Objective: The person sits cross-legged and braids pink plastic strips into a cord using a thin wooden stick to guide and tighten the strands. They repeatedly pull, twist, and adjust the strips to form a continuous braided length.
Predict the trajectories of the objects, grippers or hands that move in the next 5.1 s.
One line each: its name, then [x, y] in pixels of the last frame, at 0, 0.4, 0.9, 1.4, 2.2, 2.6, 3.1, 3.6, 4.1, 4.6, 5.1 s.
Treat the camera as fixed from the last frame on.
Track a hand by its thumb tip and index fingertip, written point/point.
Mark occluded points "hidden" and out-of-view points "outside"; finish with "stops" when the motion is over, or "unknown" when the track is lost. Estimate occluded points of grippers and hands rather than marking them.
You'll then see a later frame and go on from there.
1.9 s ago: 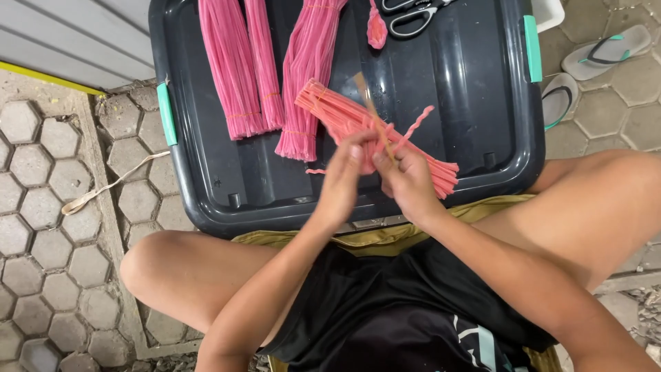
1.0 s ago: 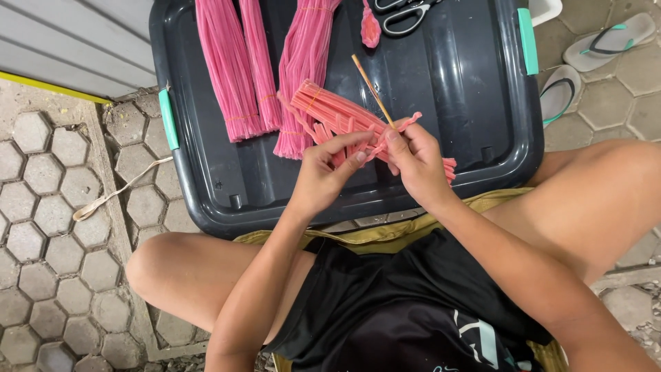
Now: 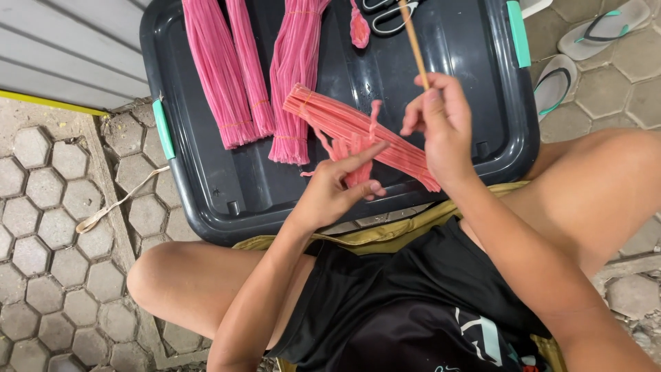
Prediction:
thin wooden stick: [415, 46] [390, 101] [389, 104] [376, 118] [370, 120] [383, 118] [377, 131] [368, 156] [352, 179] [381, 103] [347, 152]
woven coral pipe-cleaner petal: [353, 150] [348, 140] [355, 149] [352, 154] [337, 143] [339, 144] [334, 141] [333, 143] [336, 145] [331, 140] [332, 157]
left hand: [381, 187]/[387, 144] [328, 144]/[379, 138] [372, 176]/[389, 165] [381, 193]/[398, 174] [343, 145]/[352, 110] [347, 144]/[356, 112] [340, 138]/[338, 113] [351, 145]/[343, 117] [361, 149]/[351, 119] [299, 128]/[340, 106] [308, 131]/[348, 118]
right hand: [434, 88]/[420, 80] [376, 128]/[370, 123] [373, 137]/[372, 140] [371, 142]/[369, 144] [354, 149]/[351, 142] [365, 145]/[360, 135] [363, 145]/[358, 135] [358, 151]/[353, 144] [367, 155]/[366, 163] [376, 120]/[369, 131] [343, 172]/[352, 184]

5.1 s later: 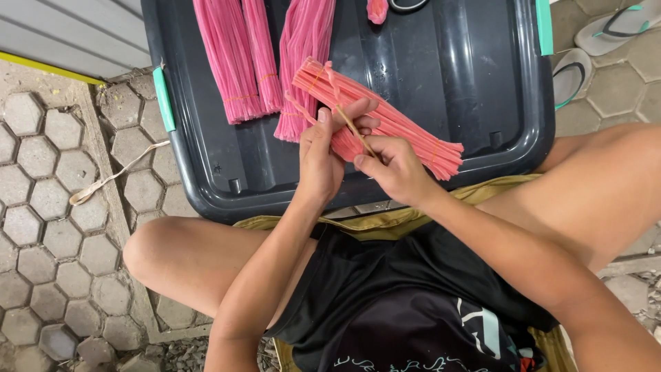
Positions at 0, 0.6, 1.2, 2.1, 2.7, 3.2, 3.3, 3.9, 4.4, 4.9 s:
thin wooden stick: [359, 136] [406, 102] [401, 104] [434, 99] [431, 91] [419, 81] [433, 73] [410, 77] [380, 116] [424, 121]
woven coral pipe-cleaner petal: [344, 141] [363, 142] [365, 143] [355, 122] [346, 121] [340, 114] [336, 113] [323, 108] [328, 112] [324, 116]
left hand: [322, 112]/[364, 100] [392, 186]/[408, 171] [398, 204]/[420, 176] [369, 125]/[367, 109] [364, 117]/[365, 113] [354, 113]/[355, 110] [349, 111]/[349, 107] [342, 103]/[340, 98] [341, 109]/[343, 101] [331, 112]/[336, 102]
right hand: [353, 158]/[363, 171] [378, 140]/[379, 136] [371, 154]/[369, 137] [376, 125]/[376, 117] [376, 122]/[377, 114] [383, 114]/[383, 110] [392, 108]/[392, 105] [398, 111]/[393, 108] [370, 134]/[369, 135] [389, 135]/[385, 140]

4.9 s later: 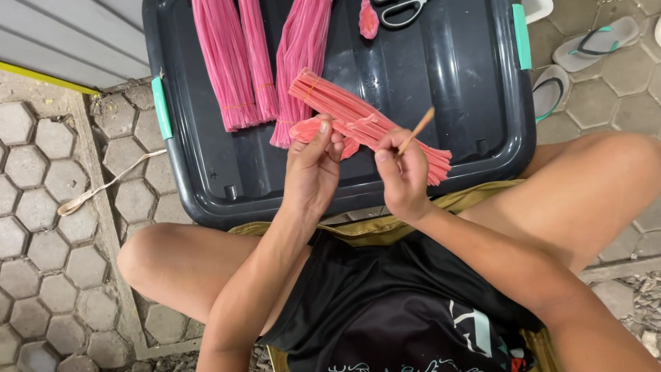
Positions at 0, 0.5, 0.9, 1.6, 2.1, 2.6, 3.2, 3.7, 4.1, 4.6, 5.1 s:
thin wooden stick: [413, 134] [360, 96] [389, 129] [445, 131] [410, 215] [390, 137] [390, 149] [372, 135] [375, 131] [371, 129] [367, 127]
woven coral pipe-cleaner petal: [318, 129] [341, 142] [336, 134] [347, 146] [363, 152] [339, 139] [354, 145] [351, 127] [345, 128] [348, 131] [341, 127]
left hand: [325, 125]/[330, 116] [360, 142]/[356, 145] [355, 129]/[351, 138] [372, 141]/[370, 136] [367, 150]/[368, 160] [368, 146]/[365, 157] [365, 133]/[373, 142] [317, 118]/[350, 116] [331, 117]/[342, 123] [331, 120]/[334, 133] [317, 112]/[323, 127]
right hand: [380, 148]/[377, 152] [358, 122]/[365, 127] [361, 127]/[362, 130] [373, 142]/[370, 140] [375, 156]/[374, 153] [359, 154]/[359, 169] [369, 161]/[384, 185] [373, 142]/[376, 145] [369, 139]/[369, 138] [367, 135]/[363, 138] [363, 138]/[358, 140]

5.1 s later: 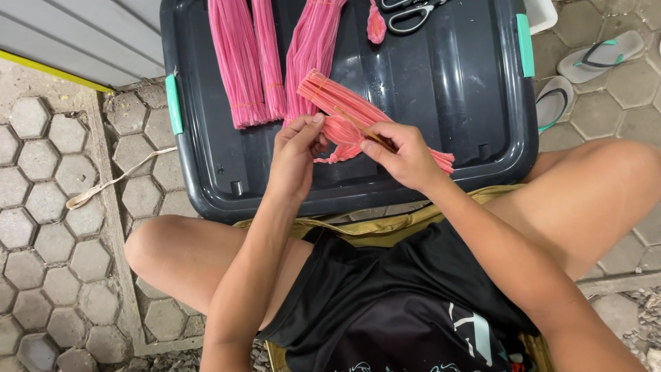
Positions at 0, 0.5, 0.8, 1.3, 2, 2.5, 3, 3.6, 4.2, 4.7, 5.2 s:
thin wooden stick: [369, 132] [365, 138] [405, 62] [377, 106] [397, 96] [411, 77] [407, 93] [401, 114] [355, 144] [342, 151] [358, 144]
woven coral pipe-cleaner petal: [343, 131] [350, 138] [373, 69] [371, 59] stops
bundle of coral pipe cleaners: [373, 119] [373, 119] [373, 119] [372, 131] [372, 138] [376, 140] [365, 134] [375, 130] stops
pair of coral pipe cleaners: hidden hidden hidden hidden hidden [379, 105] [370, 118] [354, 188] [349, 193] [280, 143] [279, 148]
left hand: [320, 116]/[326, 131] [337, 118]/[342, 127] [350, 137]/[352, 135] [362, 146]/[367, 131] [362, 146]/[360, 137] [377, 146]/[376, 128] [331, 118]/[353, 113] [356, 136]/[378, 139] [333, 124]/[348, 134] [181, 99]/[200, 95] [190, 95]/[219, 100]
right hand: [364, 143]/[360, 144] [361, 156]/[363, 161] [391, 80]/[385, 91] [382, 129]/[385, 128] [385, 127]/[384, 110] [397, 107]/[397, 112] [390, 134]/[389, 130] [384, 133]/[381, 122] [336, 177]/[336, 152] [349, 168]/[358, 190] [364, 159]/[371, 177]

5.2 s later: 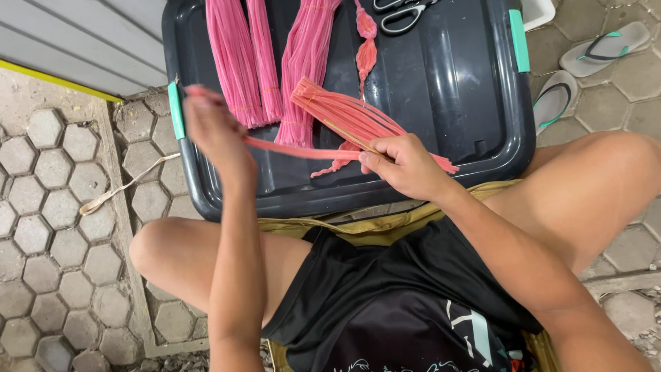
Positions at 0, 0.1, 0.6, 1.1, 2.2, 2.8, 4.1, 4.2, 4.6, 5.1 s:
thin wooden stick: [356, 142] [358, 137] [379, 127] [386, 126] [334, 130] [353, 149] [382, 131] [387, 132] [395, 130] [395, 123]
pair of coral pipe cleaners: [279, 148] [323, 172] [350, 168] [362, 172] [367, 160] [277, 155] [365, 151] [367, 153] [366, 177] [365, 164]
left hand: [193, 99]/[220, 103] [291, 124]/[318, 131] [353, 140]/[366, 155] [367, 145]/[376, 171] [399, 182]/[407, 193] [219, 126]/[232, 138] [365, 151]/[372, 177] [369, 152]/[374, 176] [368, 168]/[368, 190] [365, 165]/[364, 191]
right hand: [363, 157]/[370, 175] [364, 159]/[369, 177] [369, 152]/[368, 145] [382, 136]/[379, 139] [357, 159]/[352, 155] [356, 163]/[350, 164] [376, 138]/[374, 144] [372, 141]/[369, 151] [370, 162]/[366, 163] [366, 158]/[360, 161]

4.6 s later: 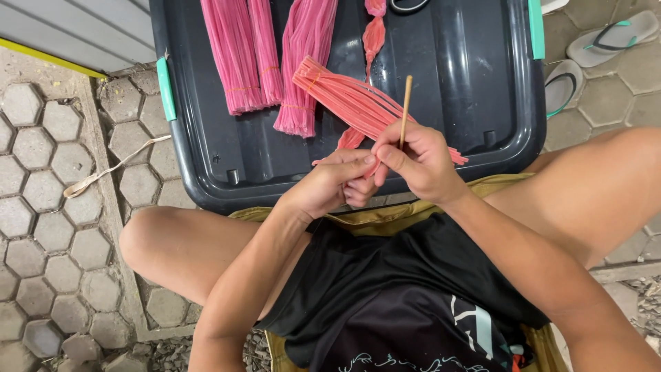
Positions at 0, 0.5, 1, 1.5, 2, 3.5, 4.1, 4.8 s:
thin wooden stick: [405, 116] [405, 109] [359, 108] [336, 102] [383, 82] [381, 80] [376, 95] [363, 120]
pair of coral pipe cleaners: [372, 165] [371, 152] [322, 107] [364, 138] [288, 102] hidden [343, 121] [342, 115]
left hand: [375, 156]/[374, 180] [371, 153]/[369, 181] [322, 100]/[338, 100] [365, 141]/[369, 137] [282, 98]/[296, 93] [367, 134]/[367, 128] [352, 108]/[344, 94] [344, 103]/[341, 99]
right hand: [377, 150]/[373, 151] [374, 146]/[366, 149] [369, 131]/[358, 132] [359, 130]/[359, 145] [397, 106]/[383, 107] [382, 99]/[384, 103] [379, 119]/[374, 117] [359, 142]/[367, 138]

